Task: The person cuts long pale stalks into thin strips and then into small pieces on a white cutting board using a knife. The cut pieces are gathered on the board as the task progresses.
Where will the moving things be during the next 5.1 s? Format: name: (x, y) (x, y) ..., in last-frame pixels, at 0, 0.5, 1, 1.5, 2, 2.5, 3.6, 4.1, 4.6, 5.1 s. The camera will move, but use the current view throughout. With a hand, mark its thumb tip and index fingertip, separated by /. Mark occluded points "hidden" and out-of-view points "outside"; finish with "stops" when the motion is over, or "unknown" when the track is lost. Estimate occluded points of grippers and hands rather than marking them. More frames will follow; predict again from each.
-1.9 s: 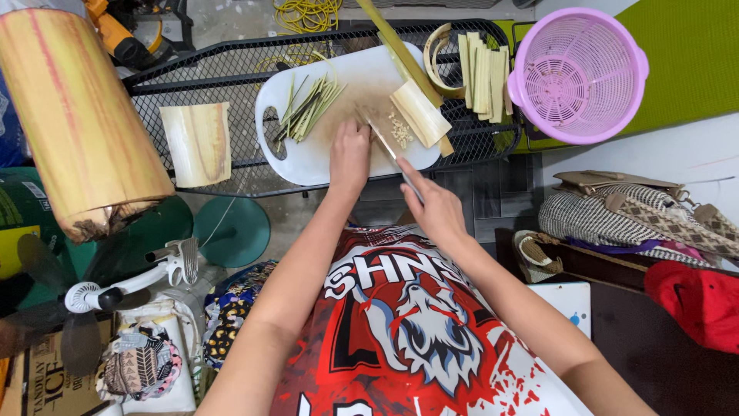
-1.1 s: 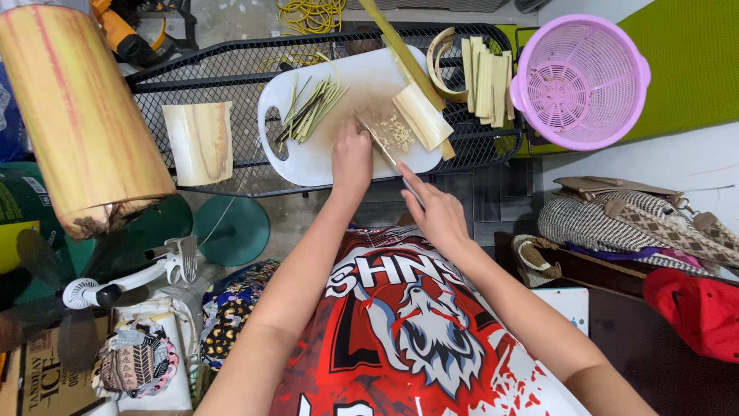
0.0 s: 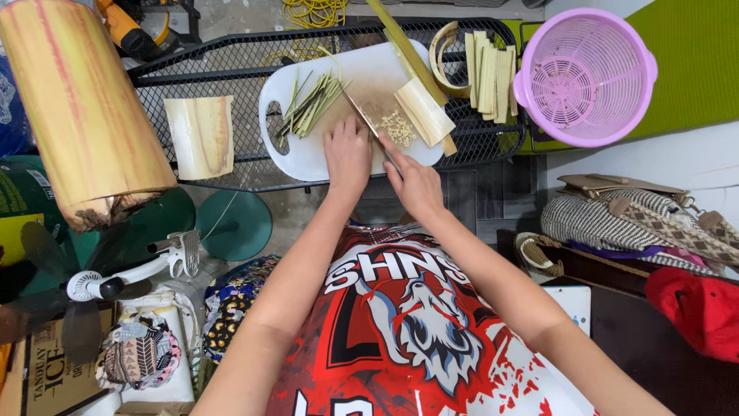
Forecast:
kitchen knife: (372, 128) (390, 154) (379, 131) (381, 142) (391, 152) (369, 129) (384, 131) (376, 140) (384, 154) (386, 129)
right hand: (388, 166)/(384, 134) (406, 193)/(402, 160) (391, 165)/(388, 134) (395, 178)/(392, 146) (404, 186)/(400, 155) (385, 165)/(381, 134) (396, 167)/(398, 132) (392, 178)/(386, 147) (404, 196)/(397, 163) (399, 168)/(397, 136)

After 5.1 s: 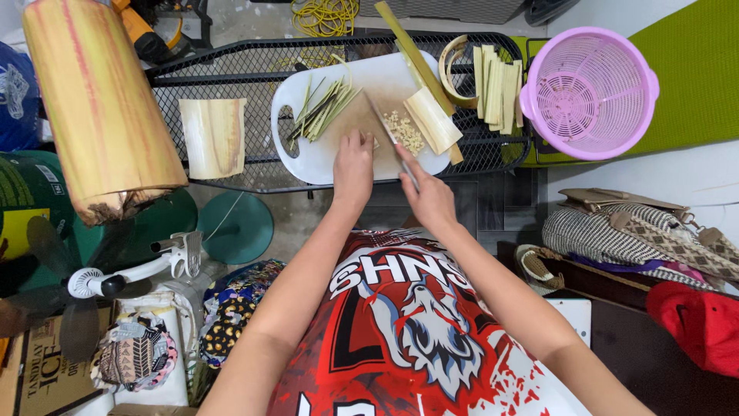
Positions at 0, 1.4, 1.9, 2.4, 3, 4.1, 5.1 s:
kitchen knife: (390, 138) (378, 141) (392, 161) (398, 139) (379, 137) (405, 144) (395, 165)
right hand: (402, 176)/(400, 145) (393, 177)/(387, 146) (408, 200)/(402, 167) (407, 176)/(406, 144) (395, 176)/(389, 145) (414, 178)/(414, 146) (410, 202)/(405, 171)

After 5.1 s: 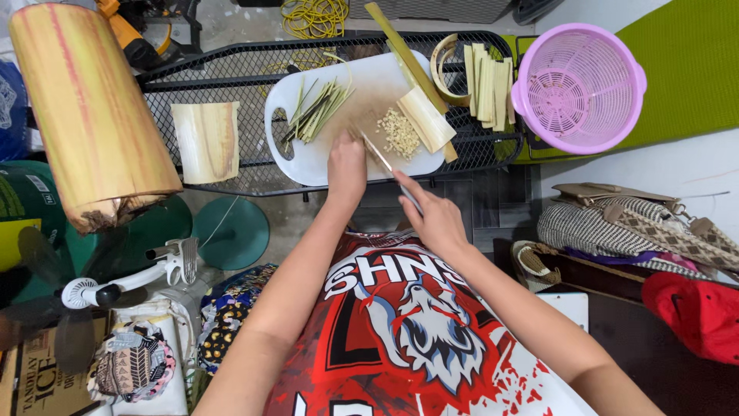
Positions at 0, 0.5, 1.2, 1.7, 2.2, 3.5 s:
kitchen knife: (387, 165) (372, 141) (363, 139) (386, 162) (373, 138) (366, 143)
right hand: (403, 202)/(397, 170) (386, 175)/(383, 146) (382, 177)/(376, 148) (404, 202)/(401, 171) (387, 176)/(385, 146) (383, 178)/(380, 149)

